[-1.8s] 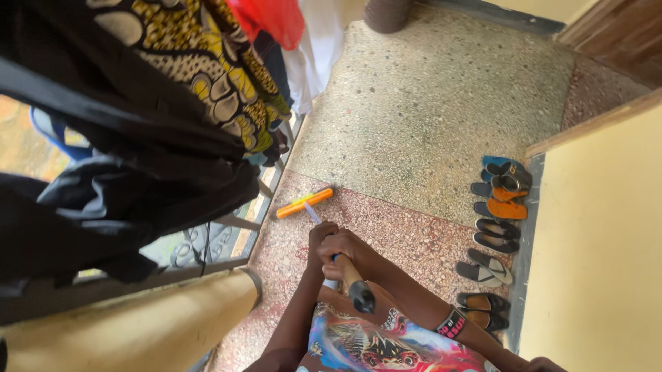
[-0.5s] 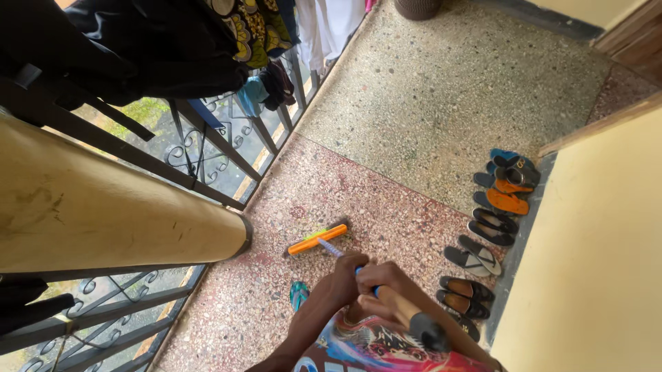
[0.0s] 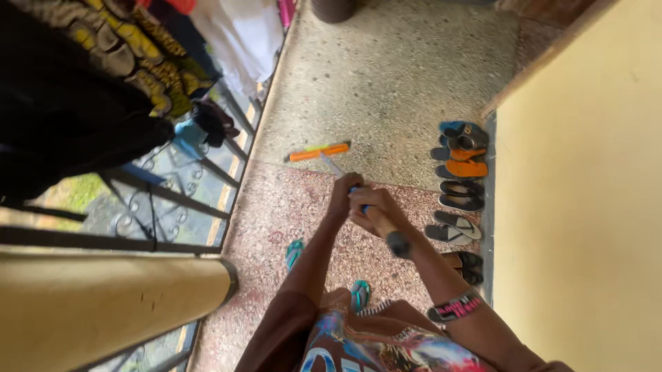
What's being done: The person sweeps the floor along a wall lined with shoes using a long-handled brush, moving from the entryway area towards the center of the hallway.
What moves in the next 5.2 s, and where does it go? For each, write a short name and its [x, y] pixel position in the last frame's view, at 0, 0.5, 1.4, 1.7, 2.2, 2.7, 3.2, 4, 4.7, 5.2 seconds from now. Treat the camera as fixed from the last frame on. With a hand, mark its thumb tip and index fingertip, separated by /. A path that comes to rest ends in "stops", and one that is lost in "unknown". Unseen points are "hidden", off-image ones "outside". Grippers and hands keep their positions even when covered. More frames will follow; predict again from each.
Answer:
long-handled brush with orange head: [336, 169] [347, 181] [402, 165] [405, 220] [419, 205] [405, 241] [418, 161] [418, 164] [399, 213] [389, 161]
left hand: [364, 192]/[360, 189] [361, 219]/[355, 216] [409, 212]/[397, 205] [428, 273]/[411, 267] [427, 240]/[422, 237] [412, 288]/[403, 279] [422, 202]/[412, 198] [433, 212]/[425, 209] [418, 267]/[407, 262] [400, 206]/[392, 202]
right hand: [352, 214]/[363, 214] [330, 219]/[348, 221] [372, 210]/[381, 216] [406, 264]/[417, 278] [407, 262]/[412, 254] [394, 286]/[401, 299] [389, 206]/[398, 212] [418, 188]/[429, 202] [402, 251]/[412, 265] [375, 196]/[385, 207]

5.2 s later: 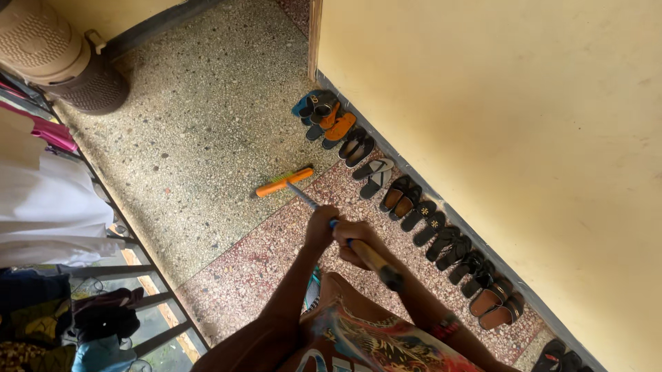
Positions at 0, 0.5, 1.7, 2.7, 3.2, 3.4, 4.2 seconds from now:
long-handled brush with orange head: [309, 202] [363, 278] [402, 290] [277, 176] [245, 107] [233, 70] [133, 2]
left hand: [345, 219]/[337, 223] [400, 269]/[392, 268] [444, 307]/[435, 306] [329, 178]/[323, 184] [295, 109]/[285, 116] [284, 77]/[275, 83] [178, 23]/[175, 31]
right hand: [335, 247]/[351, 247] [403, 291]/[422, 290] [431, 314]/[441, 323] [306, 162]/[310, 173] [273, 83]/[285, 95] [260, 44]/[268, 53] [145, 5]/[151, 3]

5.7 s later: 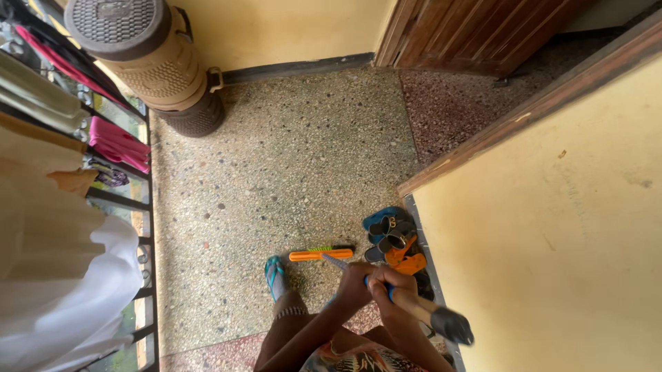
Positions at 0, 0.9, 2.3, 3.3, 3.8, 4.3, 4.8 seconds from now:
long-handled brush with orange head: [338, 263] [313, 329] outside outside [200, 341] outside [140, 274]
left hand: [383, 281]/[374, 280] [352, 371]/[345, 365] outside outside [245, 357]/[236, 352] outside [195, 278]/[190, 278]
right hand: [370, 281]/[376, 289] outside outside outside outside outside [133, 350]/[143, 347]

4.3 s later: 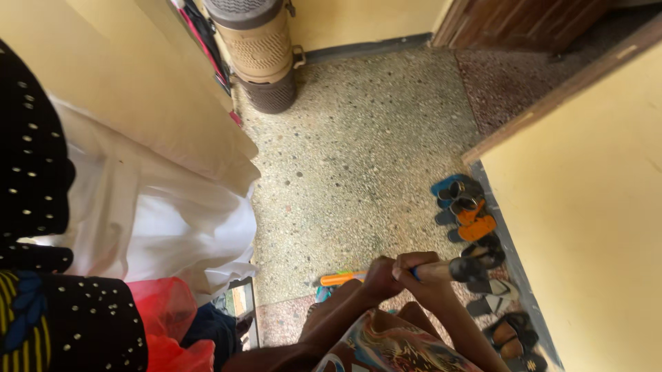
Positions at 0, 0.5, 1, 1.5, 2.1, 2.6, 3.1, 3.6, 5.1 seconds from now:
long-handled brush with orange head: [359, 276] [320, 173] [335, 221] [328, 248] [384, 340] [422, 279] [455, 253] [450, 278] outside
left hand: [409, 277]/[401, 273] [347, 188]/[344, 188] [367, 190]/[359, 194] [360, 190]/[351, 203] [392, 270]/[393, 279] [449, 235]/[444, 241] [481, 204]/[474, 208] [436, 234]/[436, 236] [338, 310]/[343, 318]
right hand: [394, 273]/[402, 279] [339, 217]/[348, 214] [360, 194]/[367, 195] [367, 200]/[377, 202] [409, 313]/[427, 304] [467, 274]/[484, 278] [521, 180]/[538, 184] [481, 263]/[495, 262] [342, 353]/[345, 339]

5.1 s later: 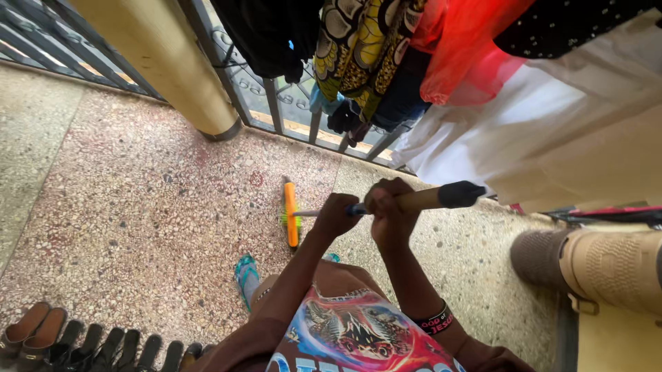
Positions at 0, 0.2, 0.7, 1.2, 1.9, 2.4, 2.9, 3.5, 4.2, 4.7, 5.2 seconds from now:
long-handled brush with orange head: [310, 214] [302, 203] [353, 145] [186, 133] [149, 131] [184, 182] [320, 261] [293, 250] [290, 269] [247, 301] [191, 256]
left hand: [365, 212]/[355, 213] [360, 191]/[344, 201] [361, 158]/[362, 150] [246, 117]/[244, 130] [212, 112]/[212, 121] [253, 166]/[246, 177] [328, 252]/[324, 243] [333, 250]/[332, 239] [320, 303]/[313, 301] [259, 330]/[250, 317] [175, 283]/[175, 273]
right hand: [381, 191]/[391, 198] [376, 176]/[381, 187] [324, 123]/[331, 135] [205, 78]/[221, 90] [149, 70]/[166, 82] [193, 160]/[213, 178] [282, 274]/[297, 280] [285, 249]/[299, 257] [302, 302]/[291, 317] [171, 337]/[173, 355] [103, 261]/[87, 280]

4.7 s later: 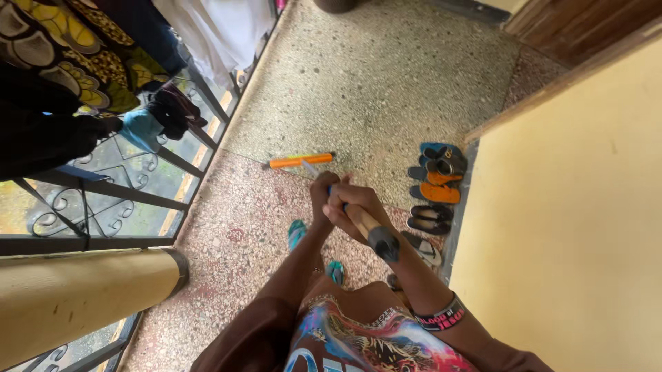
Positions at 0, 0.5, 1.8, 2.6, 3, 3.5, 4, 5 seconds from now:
long-handled brush with orange head: [313, 172] [273, 230] [322, 351] [361, 280] [381, 226] [382, 184] [378, 255] outside
left hand: [346, 179]/[335, 187] [302, 258]/[293, 257] [365, 368]/[355, 364] [371, 314]/[362, 305] [395, 258]/[385, 254] [377, 228]/[372, 220] [392, 298]/[388, 293] outside
right hand: [324, 213]/[339, 213] [259, 290]/[273, 300] outside [358, 338]/[361, 355] [380, 281]/[390, 295] [356, 240]/[364, 252] [391, 312]/[399, 333] outside

